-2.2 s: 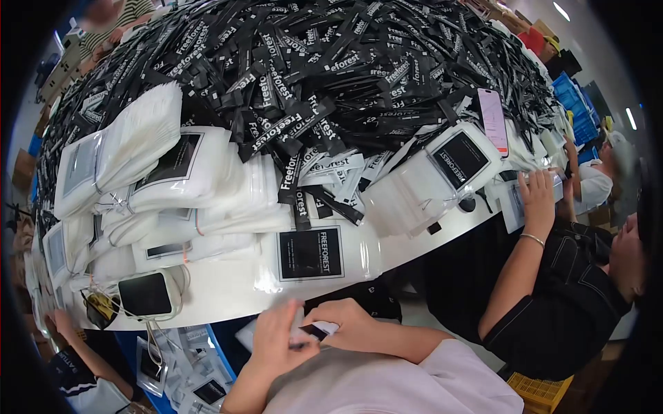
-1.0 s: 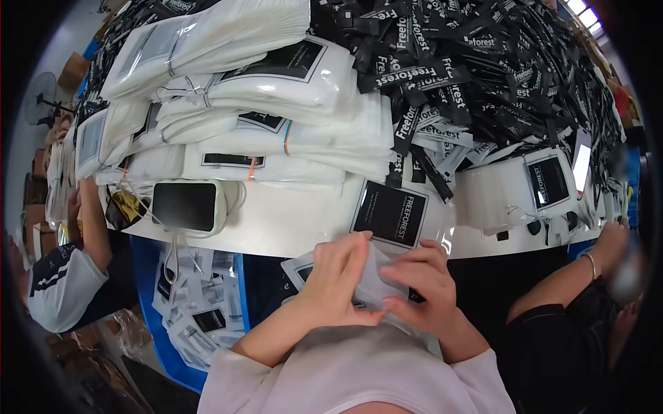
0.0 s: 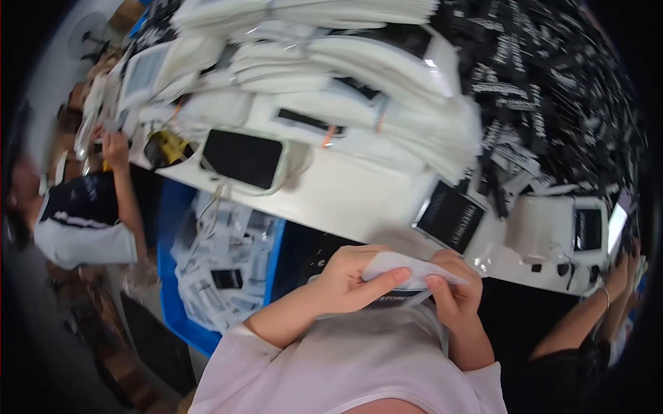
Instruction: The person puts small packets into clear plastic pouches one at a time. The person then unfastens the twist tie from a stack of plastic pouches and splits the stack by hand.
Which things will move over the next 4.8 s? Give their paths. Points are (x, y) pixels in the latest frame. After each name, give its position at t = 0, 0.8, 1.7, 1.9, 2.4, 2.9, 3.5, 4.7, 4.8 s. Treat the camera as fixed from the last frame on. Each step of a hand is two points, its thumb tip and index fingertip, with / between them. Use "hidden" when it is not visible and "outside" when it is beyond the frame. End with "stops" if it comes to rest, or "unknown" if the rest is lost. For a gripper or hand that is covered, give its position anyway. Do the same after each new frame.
clear pouch with black label: (458, 221) (458, 221) (458, 221) (458, 221) (452, 258) (410, 296) (424, 277) (418, 277) (425, 279)
black Freeforest packet: (495, 191) (495, 183) (484, 295) (528, 315) (506, 283) (423, 313) (499, 299) hidden hidden
left hand: (398, 277)/(407, 272) (441, 279)/(463, 254) (467, 316)/(452, 325) (458, 287)/(477, 262) (447, 297)/(458, 288) (417, 318)/(453, 275) (431, 303)/(445, 238) (428, 294)/(431, 227) (428, 289)/(432, 247)
right hand: (420, 283)/(420, 276) (501, 199)/(514, 172) (513, 284)/(498, 277) (550, 336)/(534, 310) (493, 279)/(504, 274) (430, 317)/(431, 293) (516, 296)/(502, 278) (445, 293)/(453, 279) (450, 283)/(460, 267)

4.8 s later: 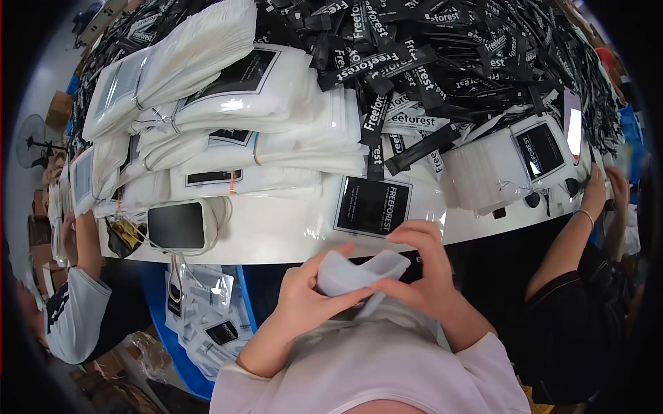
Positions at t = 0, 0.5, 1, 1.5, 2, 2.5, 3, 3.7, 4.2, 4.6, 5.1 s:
clear pouch with black label: (359, 277) (235, 325) hidden hidden hidden hidden hidden hidden hidden hidden hidden
clear pouch with black label: (383, 208) (383, 208) (383, 208) (376, 224) (371, 218) (385, 259) (367, 270) (340, 286) (333, 285) (333, 276) (330, 294)
black Freeforest packet: hidden hidden (525, 242) (505, 122) (487, 244) (463, 271) (457, 269) (440, 265) (372, 295) hidden hidden
left hand: (360, 286)/(349, 246) (232, 333)/(232, 320) (394, 263)/(404, 234) (391, 261)/(400, 239) (360, 264)/(366, 243) (412, 304)/(430, 270) (362, 320)/(352, 264) (361, 303)/(302, 241) (370, 309)/(302, 240) (345, 294)/(294, 215) (326, 290)/(328, 275)
right hand: (379, 274)/(380, 257) (481, 228)/(494, 218) (537, 266)/(533, 266) (501, 113)/(509, 130) (475, 222)/(486, 223) (424, 276)/(431, 254) (349, 308)/(347, 284) (471, 260)/(416, 255) (352, 304)/(349, 272) (359, 281)/(351, 269) (350, 288)/(347, 279)

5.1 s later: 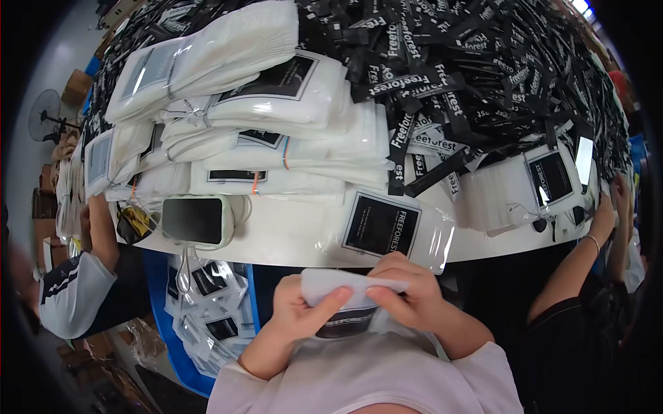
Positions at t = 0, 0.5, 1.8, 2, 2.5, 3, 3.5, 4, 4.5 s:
clear pouch with black label: (391, 228) (391, 228) (391, 212) (415, 258) (338, 292) (341, 292) (362, 302) (359, 292) (363, 299)
black Freeforest packet: (438, 173) (432, 182) (481, 241) (479, 269) (382, 294) (462, 265) (407, 295) hidden hidden
left hand: (343, 296)/(346, 282) (269, 332)/(260, 297) (373, 250)/(386, 239) (387, 297)/(410, 291) (368, 316)/(357, 274) (356, 304)/(346, 253) (386, 323)/(356, 250) (371, 316)/(345, 234) (359, 290)/(359, 267)
right hand: (367, 296)/(365, 287) (431, 193)/(421, 177) (489, 252)/(496, 252) (476, 279)/(472, 285) (362, 310)/(360, 275) (446, 281)/(437, 267) (378, 315)/(371, 260) (376, 312)/(377, 301) (383, 285)/(384, 275)

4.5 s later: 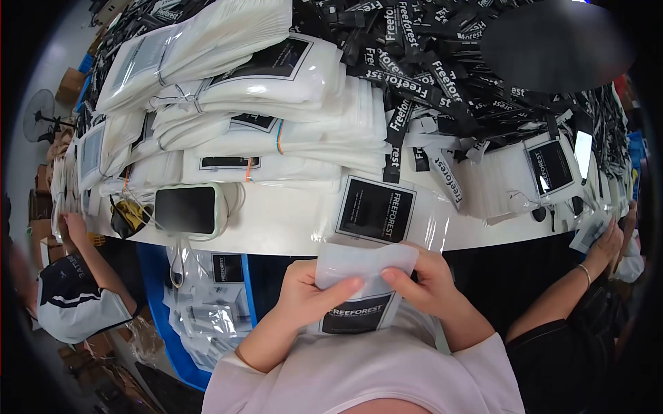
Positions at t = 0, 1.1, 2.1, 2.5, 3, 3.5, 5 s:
clear pouch with black label: (385, 212) (385, 212) (383, 254) (352, 288) (347, 277) (368, 272) hidden
black Freeforest packet: hidden (414, 141) (452, 275) (398, 285) (504, 271) (413, 291) hidden
left hand: (357, 279)/(356, 255) (396, 261)/(413, 235) (406, 298)/(430, 262) (381, 305)/(387, 248) (380, 298)/(355, 232) (392, 307)/(382, 225) (241, 316)/(225, 288)
right hand: (382, 273)/(382, 262) (416, 147)/(416, 125) (424, 280)/(436, 245) (380, 299)/(387, 282) (501, 271)/(474, 266) (394, 298)/(407, 267) (443, 152)/(441, 132)

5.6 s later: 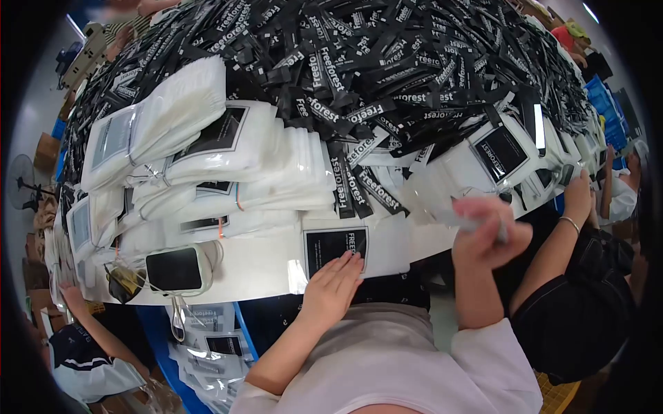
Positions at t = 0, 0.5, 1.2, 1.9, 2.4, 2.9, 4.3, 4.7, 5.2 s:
clear pouch with black label: (347, 252) (352, 254) (343, 292) (326, 311) (331, 313) (332, 305) hidden hidden hidden
black Freeforest packet: (471, 221) (474, 241) (415, 287) (368, 293) (364, 304) hidden hidden hidden hidden
black Freeforest packet: hidden hidden hidden hidden hidden hidden (382, 148) (404, 149) (439, 238)
left hand: (359, 281)/(363, 263) (364, 289)/(372, 272) (372, 318)/(378, 289) (339, 324)/(321, 282) (363, 328)/(307, 275) (348, 322)/(310, 258) outside outside (256, 413)/outside
right hand: (476, 216)/(496, 210) (454, 233)/(449, 250) (379, 301)/(385, 277) (357, 299)/(370, 294) (341, 317)/(319, 277) (358, 321)/(347, 308) (373, 154)/(390, 149) (384, 156)/(396, 144) (432, 219)/(425, 210)

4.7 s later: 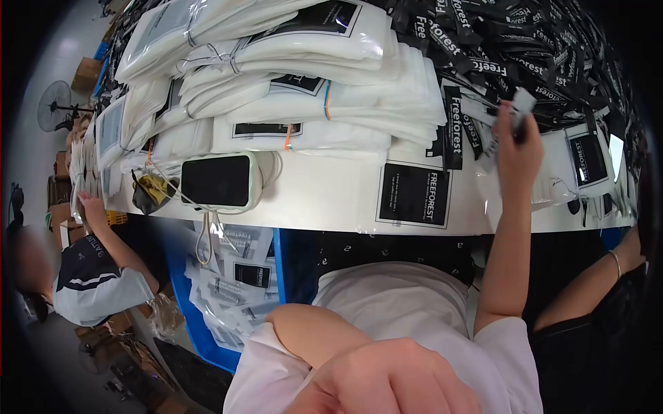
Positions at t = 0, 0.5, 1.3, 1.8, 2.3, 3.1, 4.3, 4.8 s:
clear pouch with black label: (423, 196) (423, 196) (423, 196) (423, 211) (374, 256) (402, 268) (383, 264) (389, 263)
black Freeforest packet: (520, 112) (527, 220) (544, 223) (524, 241) (448, 272) (493, 269) hidden hidden
left hand: outside outside (378, 215)/(392, 265) (429, 250)/(442, 235) (423, 284)/(445, 237) (420, 291)/(389, 217) (393, 272)/(367, 188) (380, 261)/(381, 248)
right hand: (501, 111)/(511, 104) (529, 196)/(519, 185) (539, 218)/(521, 228) (511, 236)/(504, 247) (420, 278)/(422, 258) (492, 275)/(456, 258) (413, 274)/(394, 261) (400, 257)/(402, 244)

